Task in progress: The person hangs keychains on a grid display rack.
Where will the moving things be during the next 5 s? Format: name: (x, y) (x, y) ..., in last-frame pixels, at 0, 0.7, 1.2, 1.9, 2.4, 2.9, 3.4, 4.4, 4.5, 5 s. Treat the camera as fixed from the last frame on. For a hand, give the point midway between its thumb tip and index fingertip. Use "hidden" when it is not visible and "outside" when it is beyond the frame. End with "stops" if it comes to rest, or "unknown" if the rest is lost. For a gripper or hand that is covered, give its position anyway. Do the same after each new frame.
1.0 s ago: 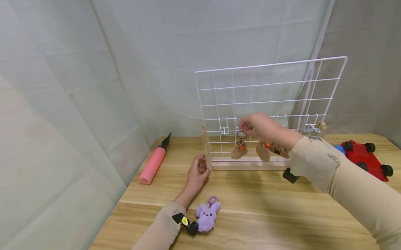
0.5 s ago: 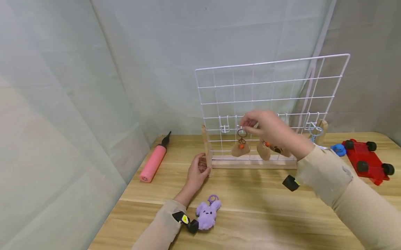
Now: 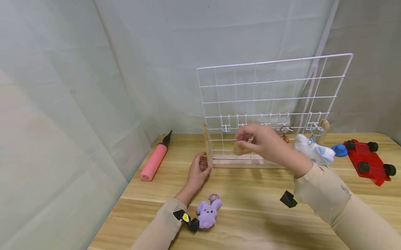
purple plush bunny keychain: (208, 213) (208, 213) (208, 213) (208, 214) (208, 215) (209, 215) (209, 215) (210, 216) (211, 216) (219, 196)
right hand: (231, 143) (218, 171) (212, 186) (207, 196) (208, 199) (208, 200) (208, 199) (207, 196) (207, 195) (209, 183)

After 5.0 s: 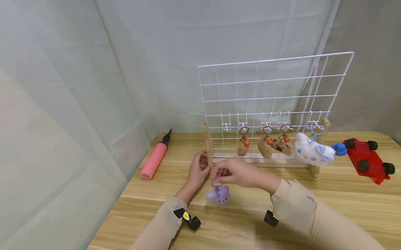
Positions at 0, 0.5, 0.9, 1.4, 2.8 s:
purple plush bunny keychain: (220, 194) (221, 172) (224, 155) (231, 145) (229, 145)
right hand: (210, 182) (211, 157) (215, 139) (220, 129) (221, 127)

